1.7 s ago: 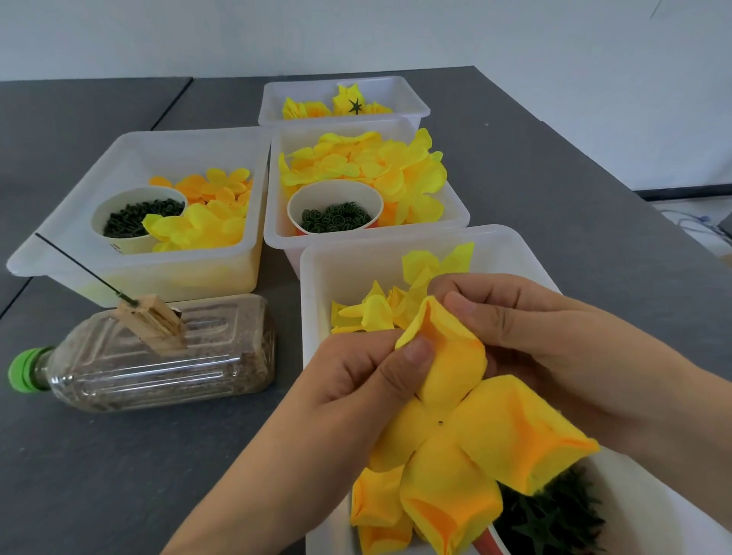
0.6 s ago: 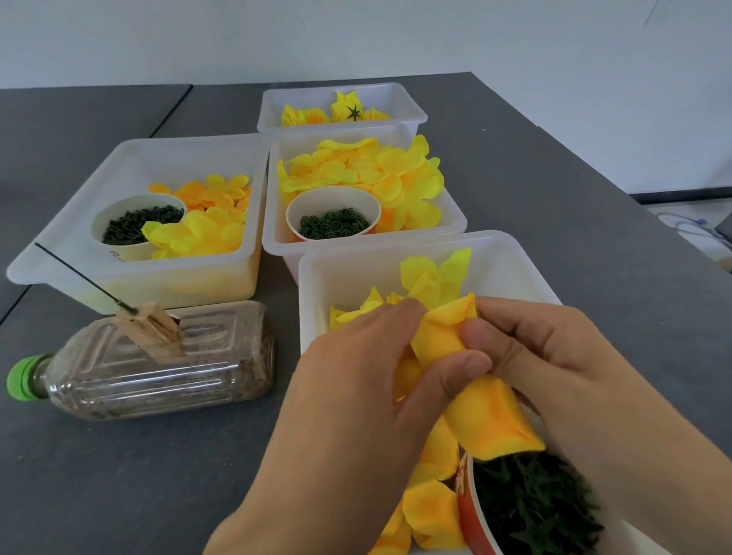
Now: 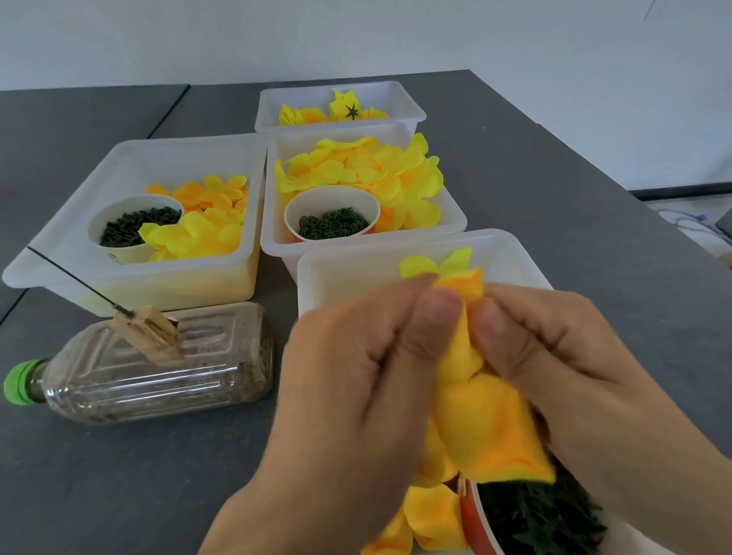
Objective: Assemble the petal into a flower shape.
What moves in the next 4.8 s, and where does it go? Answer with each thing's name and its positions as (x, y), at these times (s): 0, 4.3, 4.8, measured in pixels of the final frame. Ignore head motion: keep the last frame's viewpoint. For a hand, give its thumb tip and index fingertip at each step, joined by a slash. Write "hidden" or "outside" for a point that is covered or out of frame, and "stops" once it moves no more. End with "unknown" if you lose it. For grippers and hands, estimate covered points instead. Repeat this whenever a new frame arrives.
orange-yellow fabric petal stack: (471, 387) hidden (436, 357)

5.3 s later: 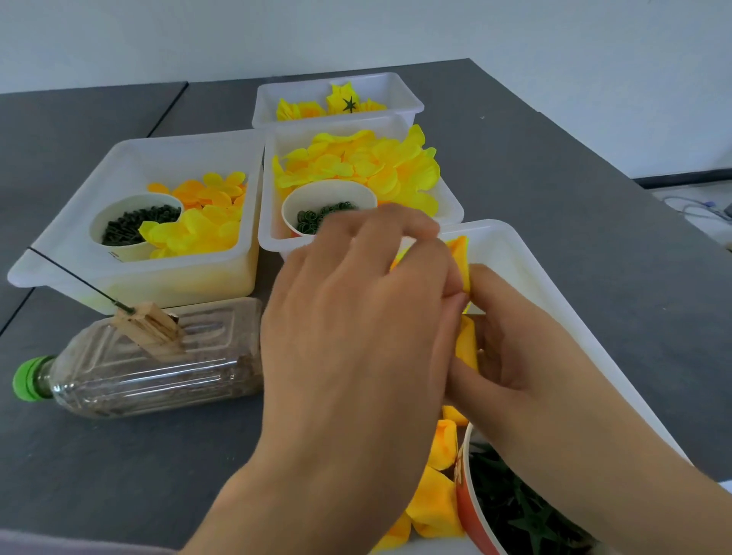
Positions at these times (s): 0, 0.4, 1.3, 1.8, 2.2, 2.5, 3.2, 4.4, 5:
orange-yellow fabric petal stack: (460, 326) (465, 314) (441, 256) (457, 292) (461, 305) (458, 331) (468, 305) (494, 251) (461, 266)
left hand: (460, 290)/(444, 293) (472, 277)/(459, 280) (430, 254)/(431, 258) (436, 279)/(441, 277) unknown
right hand: (423, 351)/(418, 322) (422, 337)/(422, 297) (442, 316)/(397, 285) (461, 252)/(442, 311) (454, 287)/(460, 325) (442, 303)/(435, 316) (485, 282)/(475, 318) (522, 243)/(494, 256) (428, 275)/(466, 263)

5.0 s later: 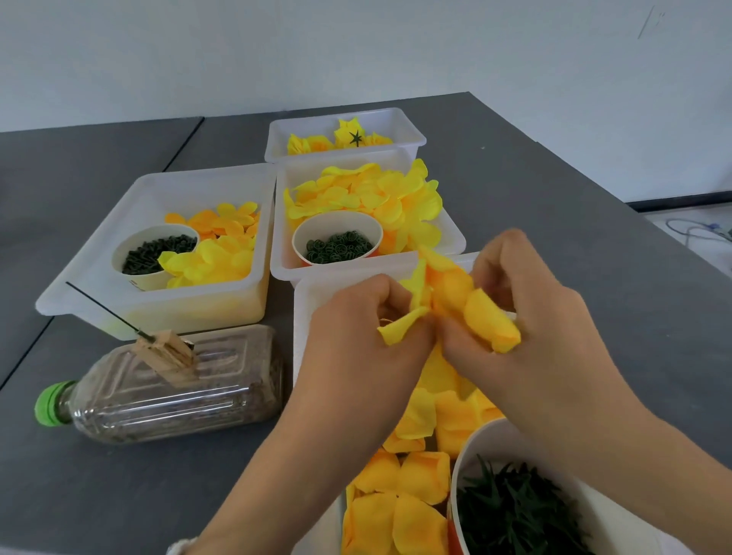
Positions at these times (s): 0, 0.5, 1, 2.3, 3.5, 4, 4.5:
orange-yellow fabric petal stack: (463, 300) (500, 270) (526, 297) (484, 331) (484, 340) (493, 306) (476, 298)
thin yellow petal layer: (407, 307) (442, 342) (397, 320) hidden hidden hidden hidden
left hand: (437, 312)/(428, 325) (447, 344)/(445, 337) (406, 309)/(398, 294) (494, 301)/(484, 306) (517, 317)/(483, 306) (500, 287)/(501, 290) (467, 296)/(462, 290)
right hand: (432, 308)/(468, 298) (487, 253)/(518, 280) (512, 291)/(490, 279) (458, 361)/(461, 333) (444, 366)/(436, 295) unknown

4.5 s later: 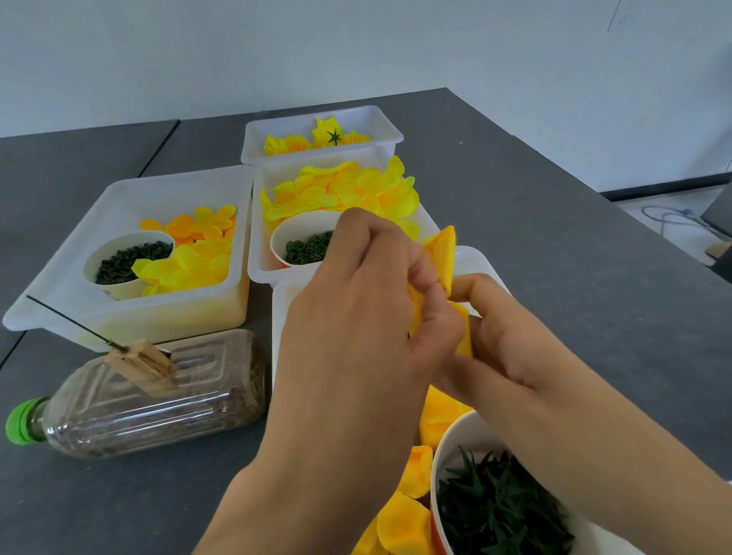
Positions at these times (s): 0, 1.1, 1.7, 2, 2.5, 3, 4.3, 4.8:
orange-yellow fabric petal stack: (444, 292) (441, 300) (424, 281) (429, 285) (468, 274) (411, 293) (426, 267) (446, 280)
thin yellow petal layer: hidden hidden hidden hidden (384, 302) (385, 344) (387, 320) (336, 309)
left hand: (434, 291)/(430, 285) (425, 300)/(427, 304) (465, 288)/(411, 280) (405, 281)/(405, 303) (370, 290)/(370, 327) (410, 280)/(379, 342) (414, 300)/(432, 317) (365, 287)/(374, 299)
right hand: (396, 352)/(391, 314) (439, 289)/(408, 305) (410, 283)/(432, 309) (415, 282)/(440, 306) (470, 265)/(502, 289) (395, 300)/(419, 304) (396, 263)/(424, 263) (420, 276)/(441, 283)

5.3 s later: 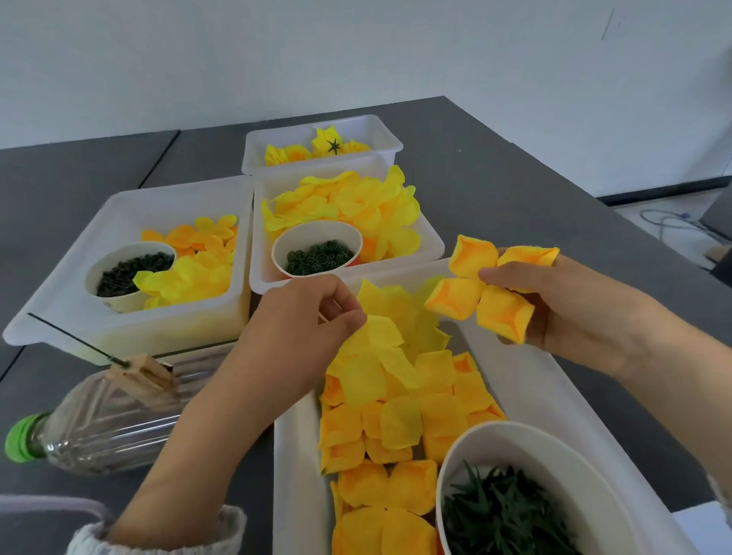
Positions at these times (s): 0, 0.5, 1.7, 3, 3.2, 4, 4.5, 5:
orange-yellow fabric petal stack: (489, 286) (499, 299) (470, 347) (479, 353) (462, 338) (445, 354) (446, 356) (432, 339)
thin yellow petal layer: (372, 349) (373, 327) (366, 338) (404, 378) hidden hidden hidden hidden
left hand: (365, 309)/(362, 320) (365, 278)/(366, 284) (371, 286)/(380, 298) (396, 291)/(422, 303) (462, 324)/(457, 324) (454, 321)/(424, 318) (451, 319)/(428, 314) (434, 308)/(441, 306)
right hand: (481, 271)/(469, 259) (487, 298)/(479, 286) (467, 337)/(425, 351) (490, 353)/(447, 338) (441, 358)/(421, 337) (420, 376)/(403, 336) (424, 380)/(403, 330) (402, 387)/(393, 316)

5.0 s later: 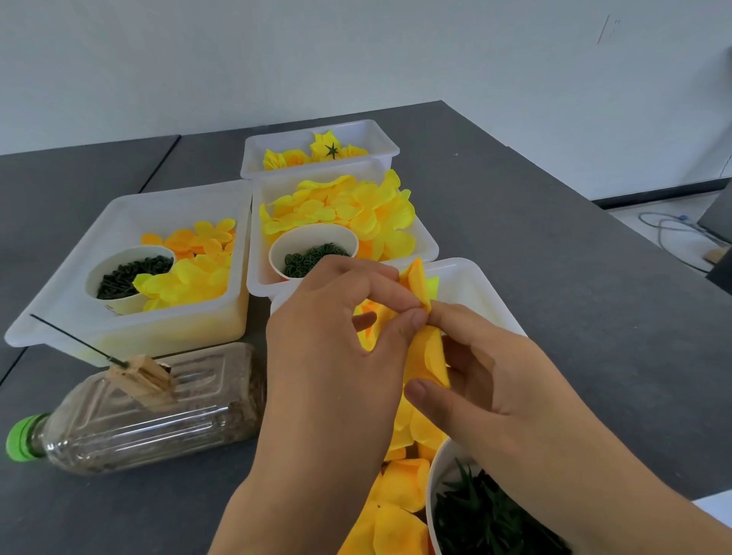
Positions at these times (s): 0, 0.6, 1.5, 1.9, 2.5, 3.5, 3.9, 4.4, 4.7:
orange-yellow fabric petal stack: (421, 338) (422, 319) (433, 340) (430, 338) (439, 333) (445, 325) (445, 333) (445, 337) (459, 327)
left hand: (423, 308)/(429, 305) (427, 307)/(433, 320) (454, 324)/(444, 317) (447, 321)/(445, 319) (447, 313)/(447, 313) (434, 307)/(422, 311) (425, 315)/(419, 318) (409, 325)/(413, 323) (423, 330)/(428, 327)
right hand: (391, 385)/(382, 315) (437, 346)/(402, 339) (445, 356)/(417, 339) (437, 359)/(419, 335) (438, 364)/(419, 335) (448, 325)/(446, 341) (444, 326)/(421, 300) (446, 337)/(429, 307) (439, 326)/(429, 317)

